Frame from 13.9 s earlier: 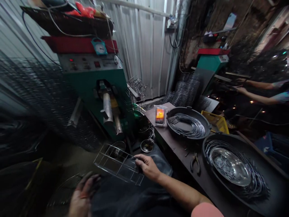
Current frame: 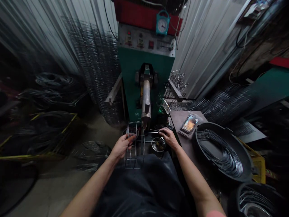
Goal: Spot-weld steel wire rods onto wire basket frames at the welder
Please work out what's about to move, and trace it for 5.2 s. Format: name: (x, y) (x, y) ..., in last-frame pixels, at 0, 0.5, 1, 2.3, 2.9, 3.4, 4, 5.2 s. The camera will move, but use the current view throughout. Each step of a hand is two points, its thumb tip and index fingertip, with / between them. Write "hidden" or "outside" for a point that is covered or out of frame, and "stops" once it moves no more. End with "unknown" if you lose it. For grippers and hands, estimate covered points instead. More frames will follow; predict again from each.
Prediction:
round wire basket frame: (135, 145) (135, 145) (135, 148) (136, 143) (136, 141) (136, 139) (136, 137) (133, 168)
U-shaped steel wire rod: (153, 132) (153, 129) (157, 134) (158, 128) (151, 128) (149, 132) (149, 128) (159, 137)
left hand: (137, 137)/(134, 137) (138, 134)/(135, 134) (140, 137)/(137, 137) (137, 137)/(134, 135) (137, 134)/(135, 133) (137, 132)/(135, 132) (138, 128)/(135, 128) (131, 147)/(128, 148)
right hand: (159, 132)/(158, 133) (159, 130)/(158, 130) (168, 137)/(166, 137) (157, 139)/(157, 138) (154, 134)/(154, 134) (153, 132)/(153, 133) (152, 128)/(153, 129) (141, 172)/(137, 173)

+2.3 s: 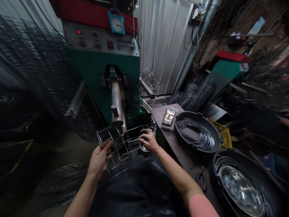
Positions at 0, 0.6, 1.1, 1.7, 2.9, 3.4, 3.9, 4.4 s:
round wire basket frame: (114, 151) (114, 149) (114, 146) (114, 144) (114, 178) (115, 152) (114, 148) (115, 170)
U-shaped steel wire rod: (136, 128) (129, 131) (127, 135) (127, 131) (137, 137) (136, 123) (135, 121) (142, 131)
left hand: (114, 144)/(111, 143) (113, 140)/(112, 141) (113, 139)/(112, 139) (113, 134)/(111, 135) (109, 157)/(105, 159) (113, 141)/(110, 143) (113, 138)/(110, 140) (103, 172)/(98, 160)
right hand: (138, 139)/(138, 139) (133, 135)/(134, 135) (132, 134)/(133, 134) (131, 130)/(132, 131) (123, 178)/(120, 181) (134, 147)/(131, 148) (133, 144)/(130, 147) (130, 164)/(127, 168)

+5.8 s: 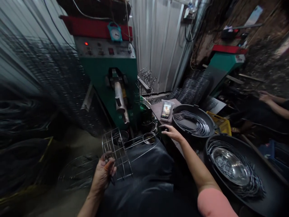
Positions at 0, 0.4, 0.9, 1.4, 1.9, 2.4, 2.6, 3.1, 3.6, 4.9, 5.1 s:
round wire basket frame: (117, 155) (119, 149) (119, 143) (122, 137) (122, 135) (122, 134) (122, 134) (121, 132) (120, 130) (116, 174) (116, 187)
U-shaped steel wire rod: (144, 139) (137, 137) (133, 127) (132, 123) (132, 120) (134, 119) (134, 119) (132, 118) (131, 120) (115, 132) (118, 119)
left hand: (115, 159)/(110, 154) (118, 148)/(113, 145) (118, 135)/(114, 136) (120, 129)/(115, 130) (120, 126)/(117, 128) (120, 126)/(116, 128) (120, 126)/(116, 128) (119, 125)/(114, 127) (118, 122)/(113, 125) (106, 147)/(105, 131) (100, 133)/(102, 121)
right hand: (161, 131)/(159, 127) (141, 135)/(140, 134) (137, 124)/(140, 125) (136, 120)/(139, 122) (136, 117)/(139, 119) (140, 125)/(142, 124) (140, 122)/(143, 123) (135, 120)/(139, 121) (134, 117)/(138, 119) (116, 133)/(119, 130) (126, 121)/(126, 118)

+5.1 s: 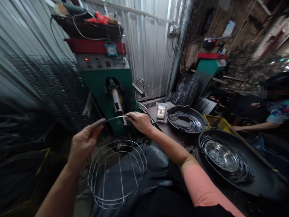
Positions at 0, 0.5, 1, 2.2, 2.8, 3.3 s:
round wire basket frame: (117, 173) (133, 184) (134, 184) (133, 175) (131, 175) (129, 176)
U-shaped steel wire rod: (116, 118) (124, 128) (123, 128) (123, 124) stops
left hand: (103, 128)/(104, 120) (116, 134)/(116, 132) (116, 131)/(119, 130) unknown
right hand: (124, 119)/(123, 117) (134, 127)/(131, 128) (132, 128)/(129, 128) (129, 125)/(127, 124) stops

